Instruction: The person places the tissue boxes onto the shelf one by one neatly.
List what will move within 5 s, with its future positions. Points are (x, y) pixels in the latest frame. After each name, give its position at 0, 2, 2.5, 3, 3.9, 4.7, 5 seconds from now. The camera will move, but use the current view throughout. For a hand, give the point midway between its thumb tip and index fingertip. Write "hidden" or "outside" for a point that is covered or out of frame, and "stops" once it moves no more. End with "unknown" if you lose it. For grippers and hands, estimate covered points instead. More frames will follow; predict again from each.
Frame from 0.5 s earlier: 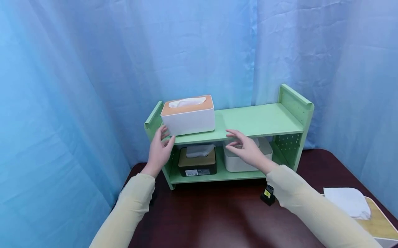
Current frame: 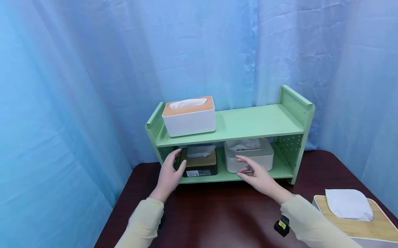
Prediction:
white tissue box with bamboo lid: (354, 220) (354, 220) (350, 220) (348, 219) (320, 213) (289, 212) (278, 210)
left hand: (187, 154) (249, 198) (267, 198) (274, 202) (277, 204) (274, 210) (266, 209)

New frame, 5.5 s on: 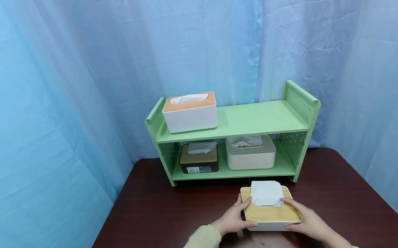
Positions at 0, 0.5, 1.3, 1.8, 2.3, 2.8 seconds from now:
white tissue box with bamboo lid: (270, 207) (262, 208) (256, 209) (256, 209) (255, 209) (258, 189)
left hand: (257, 208) (248, 210) (243, 211) (243, 211) (243, 212) (243, 194)
right hand: (283, 212) (275, 210) (271, 211) (271, 211) (270, 211) (274, 193)

